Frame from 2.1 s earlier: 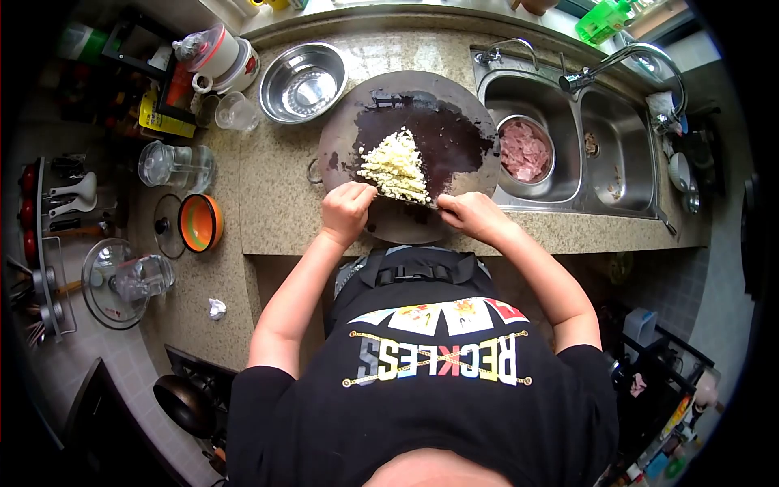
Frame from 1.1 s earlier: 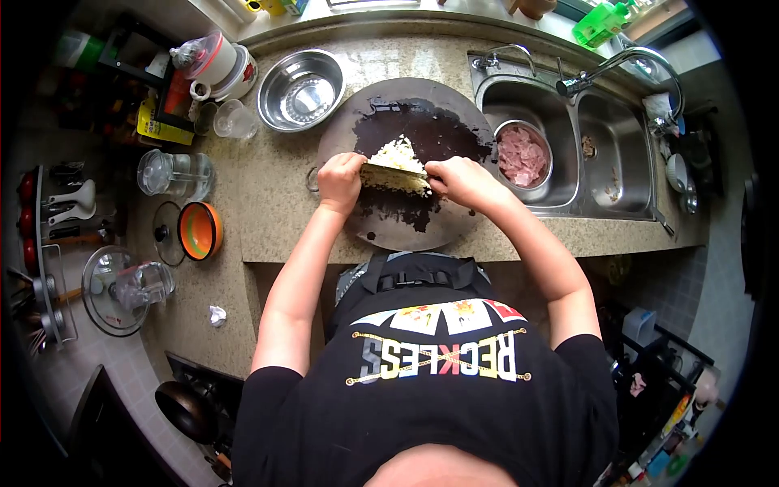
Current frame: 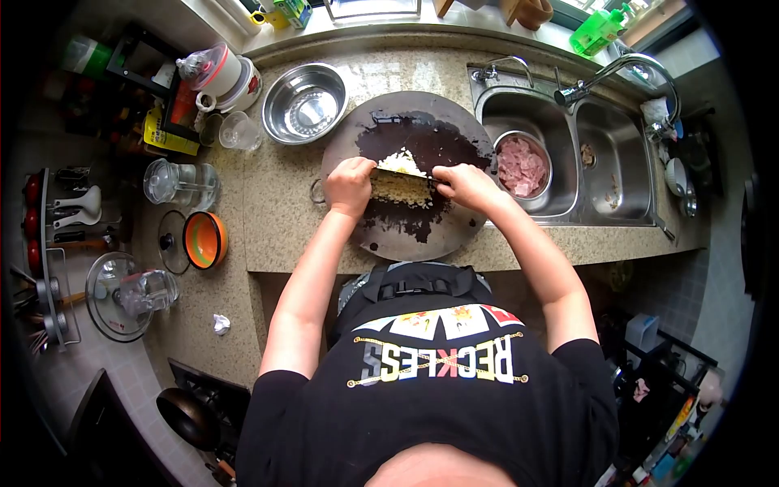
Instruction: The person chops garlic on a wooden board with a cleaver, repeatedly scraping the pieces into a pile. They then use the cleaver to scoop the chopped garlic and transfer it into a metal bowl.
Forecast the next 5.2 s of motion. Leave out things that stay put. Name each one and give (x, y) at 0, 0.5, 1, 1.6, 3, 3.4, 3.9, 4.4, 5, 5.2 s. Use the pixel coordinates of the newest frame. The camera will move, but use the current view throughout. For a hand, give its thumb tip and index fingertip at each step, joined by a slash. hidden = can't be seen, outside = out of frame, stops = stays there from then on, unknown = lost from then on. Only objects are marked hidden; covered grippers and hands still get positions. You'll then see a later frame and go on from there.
metal cleaver: (404, 179) (406, 174) (408, 168) (402, 175) (397, 186) (409, 187) (398, 194) (401, 200) (407, 199) (401, 204)
left hand: (363, 170)/(372, 167) (365, 166)/(374, 164) (369, 158)/(377, 158) (363, 162)/(370, 162) (357, 177)/(365, 174) (368, 181)/(376, 178) (355, 187)/(364, 182) (359, 195)/(368, 189) (367, 192)/(377, 188) (361, 200)/(369, 195)
right hand: (439, 189)/(440, 181) (440, 188)/(441, 179) (443, 180)/(445, 171) (438, 186)/(439, 179) (433, 195)/(433, 188) (442, 200)/(442, 190) (435, 206)/(437, 198) stops

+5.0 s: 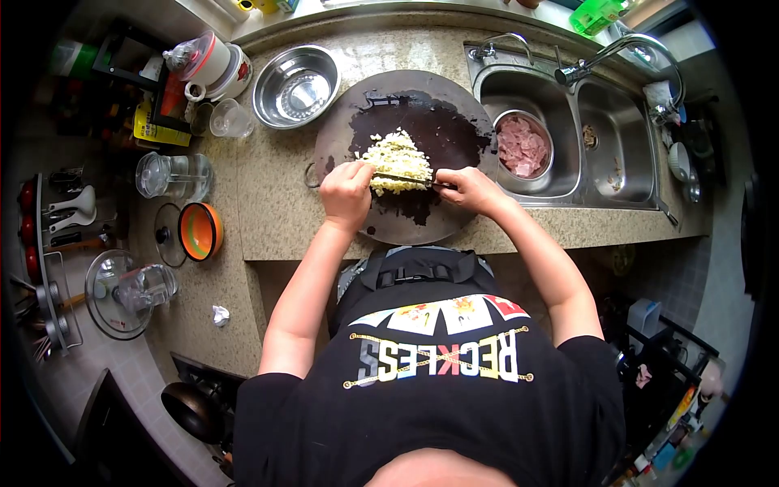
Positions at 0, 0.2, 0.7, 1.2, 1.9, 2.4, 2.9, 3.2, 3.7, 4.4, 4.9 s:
metal cleaver: (404, 180) (398, 185) (400, 188) (395, 200) (400, 174) (404, 164) (395, 155) (406, 155) (402, 152) (407, 149) (406, 145)
left hand: (361, 175)/(371, 170) (356, 183)/(364, 177) (356, 184)/(364, 178) (350, 194)/(359, 190) (355, 165)/(364, 160) (362, 157)/(370, 155) (352, 157)/(361, 152) (362, 150)/(371, 147) (360, 149)/(367, 145) (365, 139)/(372, 138) (363, 138)/(369, 136)
right hand: (440, 193)/(437, 182) (437, 192)/(437, 184) (438, 196)/(439, 187) (433, 209)/(436, 201) (436, 185)/(435, 176) (441, 180)/(438, 169) (432, 164)/(434, 157) (441, 167)/(442, 158) (439, 163)/(439, 155) (442, 161)/(444, 151) (440, 156)/(443, 148)

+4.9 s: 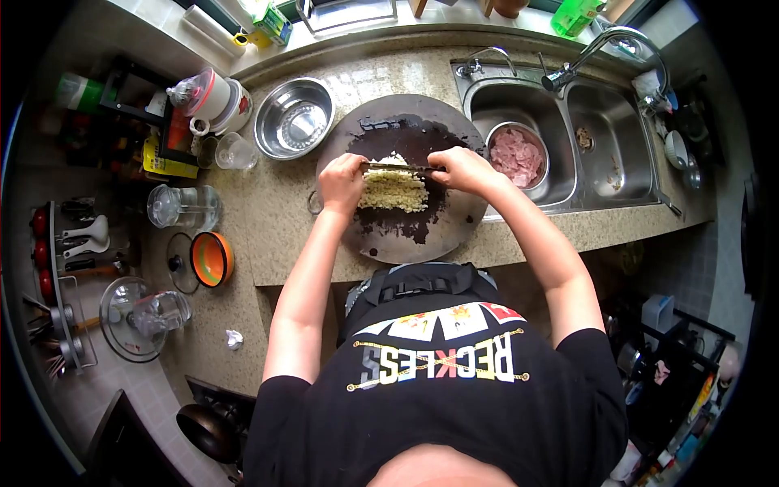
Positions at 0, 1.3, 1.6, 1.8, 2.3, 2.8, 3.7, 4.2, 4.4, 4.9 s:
metal cleaver: (399, 168) (399, 179) (390, 184) (394, 191) (388, 191) (397, 198) (394, 209) (396, 207) (396, 210) (391, 216)
left hand: (359, 164)/(364, 162) (357, 181)/(366, 177) (349, 185)/(356, 180) (351, 188)/(360, 180) (349, 193)/(355, 187) (354, 197)/(363, 191) (353, 208)/(360, 203) (354, 206)/(361, 201) (355, 214)/(362, 209) (348, 218)/(355, 214)
right hand: (433, 176)/(435, 168) (435, 187)/(432, 178) (425, 188)/(426, 180) (431, 197)/(431, 188) (425, 192)/(425, 186) (433, 203)/(430, 193) (432, 211)/(431, 203) (432, 217)/(432, 209) (431, 218)/(432, 209) (430, 225)/(430, 215)

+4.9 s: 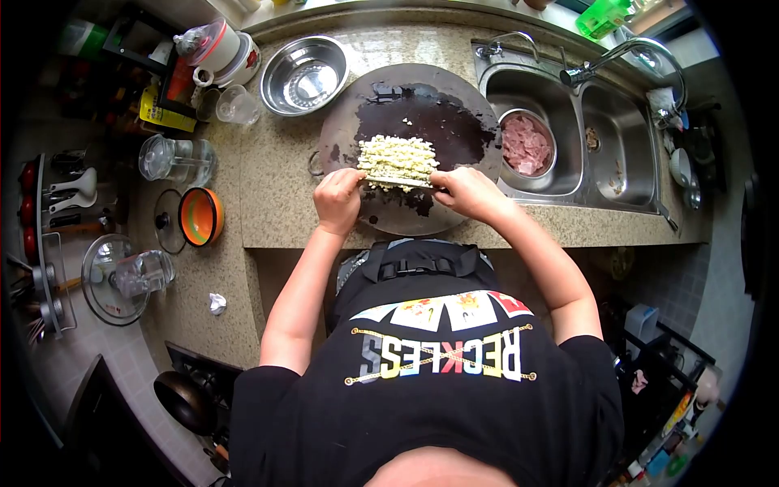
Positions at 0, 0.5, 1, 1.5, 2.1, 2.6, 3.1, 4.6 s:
metal cleaver: (398, 183) (399, 167) (404, 159) (406, 155) (402, 145) (405, 146) (410, 141) (399, 139)
left hand: (353, 181)/(361, 177) (358, 160)/(363, 157) (361, 150)/(370, 148) (363, 146)/(372, 142) (364, 140)/(369, 137) (362, 139)/(370, 136) (370, 135)/(378, 132) (359, 136)/(366, 132)
right hand: (438, 197)/(439, 186) (437, 182)/(441, 175) (436, 176)/(437, 167) (441, 171)/(440, 160) (440, 158)/(439, 150) (439, 158)/(440, 151) (445, 158)/(447, 149) (436, 148)/(437, 144)

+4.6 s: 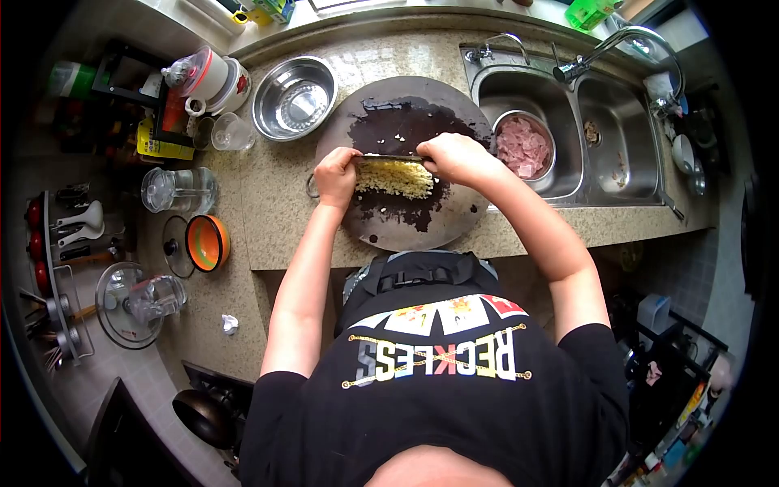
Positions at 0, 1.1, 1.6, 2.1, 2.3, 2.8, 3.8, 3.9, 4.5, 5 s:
metal cleaver: (391, 158) (402, 168) (394, 179) (390, 181) (396, 186) (390, 187) (396, 193) (396, 193) (389, 203) (400, 182)
left hand: (352, 158)/(358, 154) (359, 167)/(366, 163) (351, 173)/(360, 167) (347, 179)/(356, 172) (352, 178)/(361, 174) (348, 185)/(356, 179) (353, 189)/(360, 184) (353, 188)/(360, 184) (348, 194)/(354, 192) (356, 173)/(365, 171)
right hand: (428, 165)/(429, 161) (439, 179)/(437, 169) (432, 187)/(432, 177) (427, 189)/(428, 179) (433, 195)/(433, 185) (428, 195)/(428, 185) (434, 202)/(434, 193) (435, 202)/(436, 193) (425, 214)/(428, 205) (435, 197)/(436, 186)

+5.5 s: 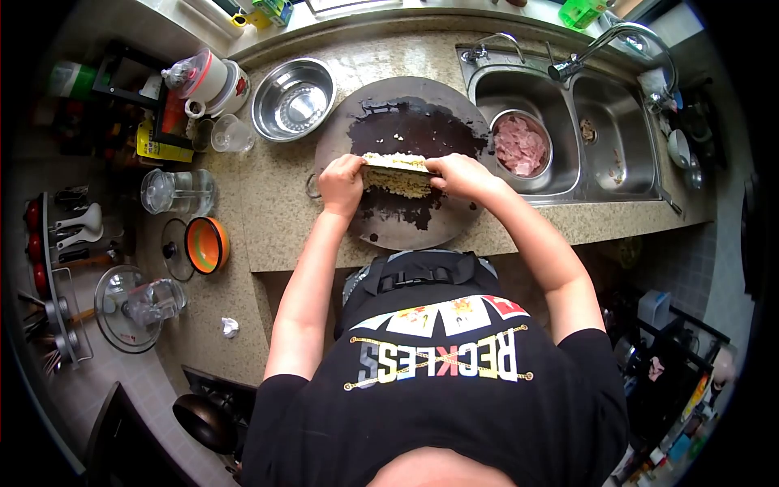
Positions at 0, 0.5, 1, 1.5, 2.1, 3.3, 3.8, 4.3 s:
metal cleaver: (397, 173) (395, 164) (399, 156) (403, 157) (401, 166) (398, 179) (389, 185) (394, 191)
left hand: (353, 167)/(362, 163) (355, 160)/(361, 159) (356, 153)/(364, 150) (360, 154)/(369, 153) (359, 162)/(368, 160) (354, 172)/(363, 169) (349, 182)/(355, 177) (351, 188)/(359, 183)
right hand: (435, 184)/(431, 173) (432, 175)/(431, 169) (438, 168)/(438, 160) (439, 168)/(436, 159) (438, 178)/(437, 167) (434, 190)/(432, 180) (426, 193)/(427, 184) (432, 199)/(433, 191)

